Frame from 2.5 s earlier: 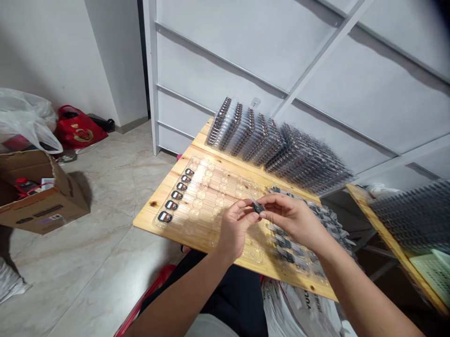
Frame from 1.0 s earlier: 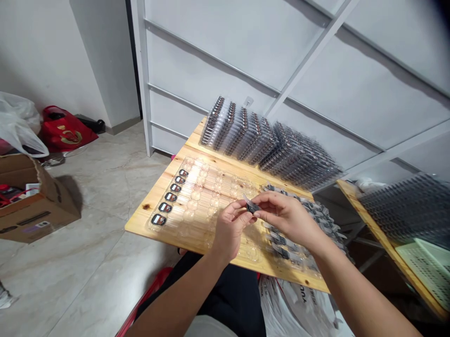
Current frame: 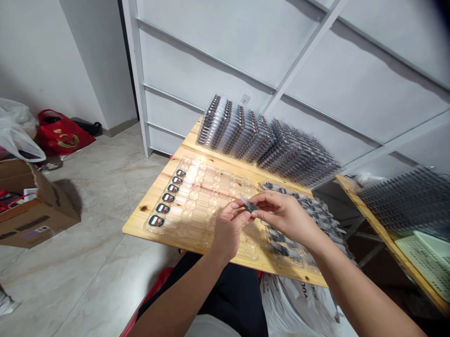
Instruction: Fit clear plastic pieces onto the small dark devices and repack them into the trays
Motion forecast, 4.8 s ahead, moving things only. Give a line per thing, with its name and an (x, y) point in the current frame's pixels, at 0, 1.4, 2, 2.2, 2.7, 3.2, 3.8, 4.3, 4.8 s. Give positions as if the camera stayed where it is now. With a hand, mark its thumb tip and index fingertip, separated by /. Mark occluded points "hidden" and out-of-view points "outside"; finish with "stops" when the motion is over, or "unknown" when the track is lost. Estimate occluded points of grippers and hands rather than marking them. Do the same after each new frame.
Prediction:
small dark device with clear film: (250, 207) (349, 237) (348, 236) (346, 235) (346, 233) (344, 235) (344, 235) hidden hidden
left hand: (250, 211)/(247, 203) (347, 251)/(336, 236) (364, 255)/(369, 255) (358, 249)/(362, 250) (360, 250)/(362, 251) (363, 251)/(367, 254) (350, 252)/(353, 253) (326, 267)/(336, 268) (298, 283)/(309, 281)
right hand: (253, 211)/(250, 205) (352, 243)/(347, 233) (350, 239)/(344, 234) (348, 239)/(342, 234) (350, 238)/(343, 235) (350, 238)/(341, 235) (350, 238)/(339, 234) (363, 241)/(356, 240) (351, 241)/(343, 234)

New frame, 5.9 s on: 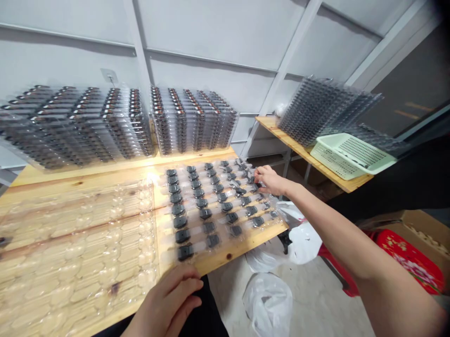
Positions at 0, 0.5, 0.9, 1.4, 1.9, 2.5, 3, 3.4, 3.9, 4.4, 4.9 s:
small dark device with clear film: (257, 183) (256, 182) (257, 182) (243, 188) (151, 228) (32, 260) (37, 250) (39, 249) (17, 258) outside outside
left hand: (194, 296)/(203, 285) (200, 297)/(209, 287) (216, 294)/(223, 287) (241, 214)/(230, 195) (146, 241)/(145, 222) (4, 281)/(33, 249) (8, 272)/(28, 243) (15, 268)/(31, 241) outside/(20, 238) outside/(7, 246) outside
right hand: (260, 191)/(257, 185) (260, 189)/(256, 186) (261, 188)/(258, 185) (253, 195)/(247, 190) (161, 234)/(157, 231) (24, 276)/(32, 252) (43, 259)/(34, 244) (35, 265)/(33, 247) (11, 267)/(4, 261) outside (13, 278)/outside

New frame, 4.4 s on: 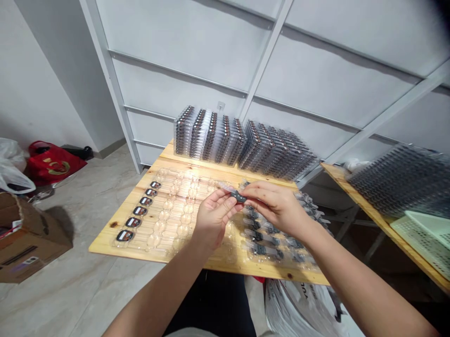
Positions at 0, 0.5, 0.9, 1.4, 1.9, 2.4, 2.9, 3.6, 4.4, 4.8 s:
small dark device with clear film: (238, 198) (245, 200) (246, 208) (244, 204) (240, 203) (240, 207) (238, 207) stops
left hand: (237, 197)/(233, 190) (246, 203)/(239, 193) (249, 215)/(241, 204) (246, 210)/(241, 199) (242, 211)/(237, 202) (242, 215)/(237, 204) (240, 214)/(234, 203) stops
right hand: (249, 202)/(239, 196) (257, 205)/(246, 200) (259, 213)/(248, 208) (261, 212)/(247, 204) (248, 211)/(242, 204) (248, 215)/(240, 206) (247, 214)/(241, 206) (247, 215)/(241, 207) (243, 214)/(238, 205) (242, 213)/(237, 206)

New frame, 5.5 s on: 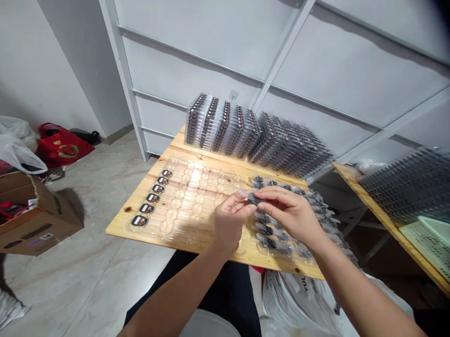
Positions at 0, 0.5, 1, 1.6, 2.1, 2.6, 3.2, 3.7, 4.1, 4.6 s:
small dark device with clear film: (253, 198) (256, 201) (259, 200) (255, 199) (253, 199) (253, 198) (253, 199) (254, 200) (254, 200) (235, 207)
left hand: (257, 206)/(253, 193) (259, 207)/(253, 197) (261, 204)/(253, 197) (255, 202)/(249, 195) (254, 201)/(249, 195) (255, 203)/(248, 195) (256, 203)/(249, 196) (258, 202)/(252, 194) (257, 203)/(251, 194) (236, 211)/(233, 200)

